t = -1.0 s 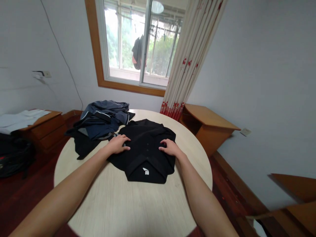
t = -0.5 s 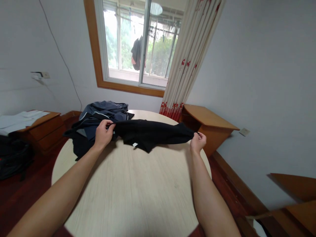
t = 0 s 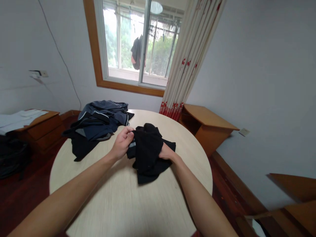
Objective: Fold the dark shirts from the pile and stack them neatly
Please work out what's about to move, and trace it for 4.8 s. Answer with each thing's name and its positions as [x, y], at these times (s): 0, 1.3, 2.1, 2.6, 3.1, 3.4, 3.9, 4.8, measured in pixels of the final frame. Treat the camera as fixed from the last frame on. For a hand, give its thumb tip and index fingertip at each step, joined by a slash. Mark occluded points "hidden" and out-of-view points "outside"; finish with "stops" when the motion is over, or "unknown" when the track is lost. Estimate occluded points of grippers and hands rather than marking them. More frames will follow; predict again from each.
black polo shirt with striped sleeve: [148, 151] [103, 108] [100, 112] [100, 112] [100, 112] [100, 112] [100, 112] [106, 112]
left hand: [132, 132]/[131, 134] [112, 117]/[109, 114] [139, 143]/[136, 149] [137, 146]/[134, 150] [138, 147]/[135, 151] [137, 147]/[134, 151] [137, 146]/[134, 151] [113, 124]/[119, 117]

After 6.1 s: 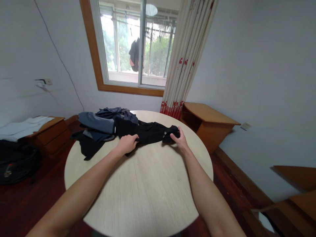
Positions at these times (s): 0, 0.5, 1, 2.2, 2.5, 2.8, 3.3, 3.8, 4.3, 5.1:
black polo shirt with striped sleeve: [144, 132] [148, 158] [152, 167] [153, 165] [153, 169] [150, 169] [146, 169] [149, 159] [155, 147] [155, 161]
left hand: [136, 141]/[137, 140] [146, 164]/[150, 172] [144, 159]/[146, 148] unknown
right hand: [170, 134]/[178, 126] [183, 132]/[185, 128] [172, 135]/[177, 129] [184, 128]/[183, 129] [185, 129]/[183, 131] [186, 130]/[185, 130] [178, 131]/[176, 132] [168, 149]/[166, 138] [169, 149]/[167, 145] [178, 162]/[173, 152]

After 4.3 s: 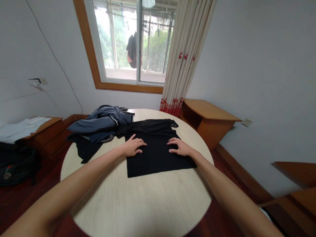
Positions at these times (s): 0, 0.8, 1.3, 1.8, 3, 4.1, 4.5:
black polo shirt with striped sleeve: [155, 149] [155, 166] [158, 184] [155, 178] [156, 168] [156, 163] [157, 161]
left hand: [140, 152]/[146, 146] [133, 167]/[134, 163] outside/[142, 195] [139, 153]/[139, 147] [133, 141]/[132, 139] [130, 135]/[128, 132] [131, 136]/[128, 131]
right hand: [169, 150]/[167, 146] [179, 164]/[174, 153] [184, 180]/[179, 168] [174, 151]/[173, 148] [176, 145]/[179, 146] [180, 137]/[181, 134] [192, 129]/[192, 128]

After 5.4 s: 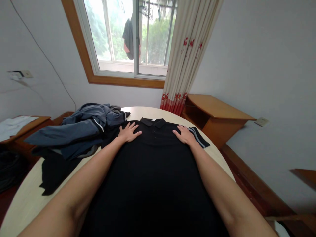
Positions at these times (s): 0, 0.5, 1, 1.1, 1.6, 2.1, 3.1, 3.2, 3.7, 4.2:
left hand: [142, 131]/[138, 125] [152, 140]/[150, 133] [153, 158]/[150, 145] [154, 162]/[151, 147] [147, 133]/[144, 127] [152, 132]/[148, 126] [127, 132]/[123, 127] [128, 132]/[123, 126] [122, 119]/[120, 115] [138, 124]/[135, 123]
right hand: [174, 130]/[177, 126] [170, 132]/[173, 128] [178, 137]/[181, 133] [178, 139]/[181, 135] [161, 133]/[165, 128] [160, 130]/[164, 126] [187, 133]/[193, 130] [187, 133]/[193, 130] [187, 131]/[192, 129] [181, 130]/[185, 126]

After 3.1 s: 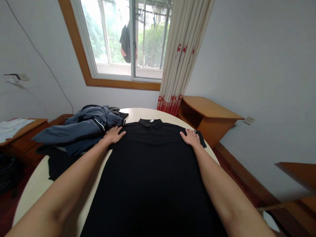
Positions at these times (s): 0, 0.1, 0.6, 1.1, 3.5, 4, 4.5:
black polo shirt with striped sleeve: [152, 170] [152, 170] [152, 170] [152, 170] [153, 159] [153, 154] [156, 155]
left hand: [126, 131]/[122, 127] [127, 131]/[122, 127] [121, 120]/[119, 116] [136, 124]/[133, 123] [115, 136]/[112, 135] [118, 125]/[117, 120] [133, 129]/[131, 127]
right hand: [181, 132]/[186, 129] [181, 132]/[186, 129] [181, 130]/[185, 128] [176, 129]/[179, 125] [160, 135]/[160, 132] stops

